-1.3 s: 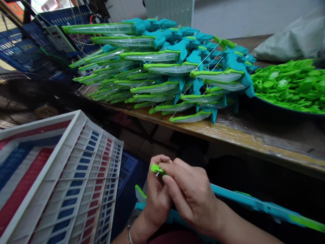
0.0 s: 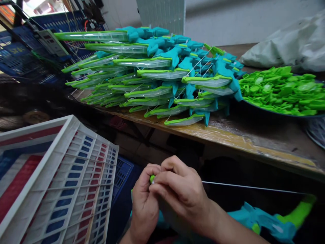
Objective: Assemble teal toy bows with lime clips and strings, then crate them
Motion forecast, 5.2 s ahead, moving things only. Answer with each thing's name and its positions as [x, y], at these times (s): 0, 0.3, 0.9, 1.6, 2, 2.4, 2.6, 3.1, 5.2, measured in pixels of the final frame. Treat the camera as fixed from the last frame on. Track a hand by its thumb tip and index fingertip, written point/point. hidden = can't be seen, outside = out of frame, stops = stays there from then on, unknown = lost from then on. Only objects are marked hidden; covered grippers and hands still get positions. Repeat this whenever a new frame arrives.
teal and lime toy bow: [253, 220] [256, 226] [254, 223] [256, 224] [254, 222] [253, 221] [253, 219] [253, 221] [228, 139]
white bow string: [239, 186] [242, 192] [241, 189] [242, 191] [242, 190] [246, 193] [246, 192] [247, 194] [198, 82]
left hand: [160, 177]/[162, 177] [157, 179]/[161, 181] [157, 174]/[160, 175] [159, 175]/[163, 180] [160, 169]/[164, 179] [163, 167]/[165, 176] [163, 168]/[166, 174] [163, 168]/[164, 178] [77, 25]/[64, 8]
right hand: [156, 184]/[155, 189] [153, 180]/[163, 182] [159, 185]/[157, 189] [167, 173]/[167, 180] [163, 172]/[167, 181] [167, 171]/[166, 178] [165, 167]/[168, 172] [168, 172]/[168, 185] unknown

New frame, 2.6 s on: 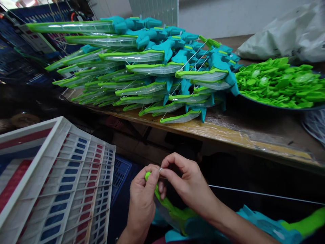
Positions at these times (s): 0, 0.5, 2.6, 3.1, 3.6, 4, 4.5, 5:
teal and lime toy bow: [250, 220] [251, 221] [224, 136] [169, 36] hidden hidden hidden hidden
teal and lime toy bow: hidden hidden hidden [199, 222] [205, 213] [202, 198] [201, 212] [196, 197]
white bow string: [244, 192] [245, 193] [191, 76] hidden hidden hidden hidden hidden
left hand: [158, 169]/[161, 175] [158, 169]/[160, 179] [41, 8]/outside [119, 27]/[131, 30] [150, 140]/[145, 128] [179, 202]/[179, 201] [192, 194]/[193, 191] [191, 186]/[190, 181]
right hand: [160, 169]/[162, 173] [163, 173]/[164, 186] unknown

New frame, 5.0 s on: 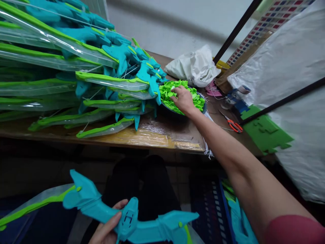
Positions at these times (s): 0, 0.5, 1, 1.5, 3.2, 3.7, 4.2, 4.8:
teal and lime toy bow: [128, 221] [121, 211] [126, 231] outside [118, 220] [119, 231] outside outside
lime plastic clip: hidden [169, 100] [128, 233] outside hidden hidden hidden hidden
lime plastic clip: hidden hidden hidden hidden hidden [145, 150] outside outside
left hand: [124, 209]/[126, 200] [117, 214]/[118, 196] [123, 237]/[119, 209] outside/[122, 220] [117, 201]/[121, 208] [118, 217]/[124, 207] [125, 242]/[131, 209] outside/[130, 215]
right hand: [172, 97]/[170, 94] [171, 96]/[168, 98] [134, 228]/[126, 234] [133, 238]/outside [173, 94]/[175, 96] [147, 153]/[146, 156] outside outside/[131, 241]

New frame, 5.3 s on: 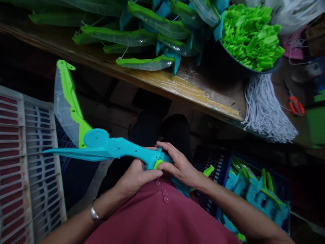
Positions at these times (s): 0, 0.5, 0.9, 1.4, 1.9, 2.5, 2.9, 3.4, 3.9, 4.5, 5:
teal and lime toy bow: [156, 161] [155, 160] [157, 161] [153, 157] [155, 148] [153, 149] [153, 149] [153, 149] [150, 152] stops
lime plastic clip: [158, 164] [158, 163] [159, 166] [153, 160] [154, 149] [153, 151] [153, 151] [153, 151] [149, 153] stops
white bow string: hidden hidden hidden hidden hidden [247, 91] [194, 153] [200, 175] [189, 154] [195, 152] [194, 152]
left hand: [162, 170]/[155, 144] [162, 169]/[156, 144] [162, 169]/[159, 160] [157, 161]/[154, 156] [156, 150]/[157, 150] [159, 163]/[156, 168] [187, 166]/[181, 175] [181, 180]/[175, 191] [157, 150]/[155, 143] stops
right hand: [159, 166]/[157, 146] [158, 163]/[160, 160] [157, 162]/[157, 152] [149, 161]/[150, 149] [247, 92]/[247, 92] [226, 113]/[224, 118] [186, 161]/[177, 157] [216, 142]/[204, 143] [224, 139]/[220, 139] [222, 136]/[218, 138] [221, 136]/[217, 138]

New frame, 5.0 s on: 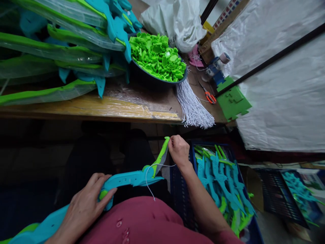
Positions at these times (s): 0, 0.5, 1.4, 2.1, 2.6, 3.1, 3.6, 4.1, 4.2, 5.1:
teal and lime toy bow: [104, 192] [104, 192] [105, 193] [108, 197] [120, 200] [84, 239] [80, 235] [82, 233] [83, 232] outside
lime plastic clip: [103, 195] [103, 195] [104, 196] [110, 198] [123, 202] hidden hidden hidden hidden hidden
white bow string: [155, 164] [155, 164] [157, 164] [139, 166] [118, 168] [72, 230] outside outside outside [88, 197]
left hand: [114, 185]/[112, 177] [114, 186]/[112, 177] [114, 187]/[112, 177] outside outside unknown

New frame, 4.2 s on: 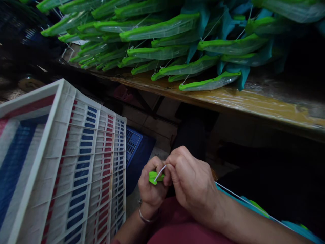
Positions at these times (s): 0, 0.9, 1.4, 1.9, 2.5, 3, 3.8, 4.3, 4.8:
teal and lime toy bow: [251, 207] [225, 206] [214, 206] [273, 220] [213, 204] [206, 197] [194, 190] [194, 187] [194, 187]
white bow string: [239, 197] [254, 180] [267, 201] [262, 197] [280, 211] [286, 210] [276, 215] [278, 212] [276, 210]
right hand: [171, 167]/[168, 176] [165, 164]/[161, 163] [179, 145]/[175, 153] [170, 163]/[172, 170] [173, 165]/[177, 171] [186, 158]/[187, 165] [178, 162]/[170, 168] [181, 160]/[178, 162] [185, 158]/[182, 166]

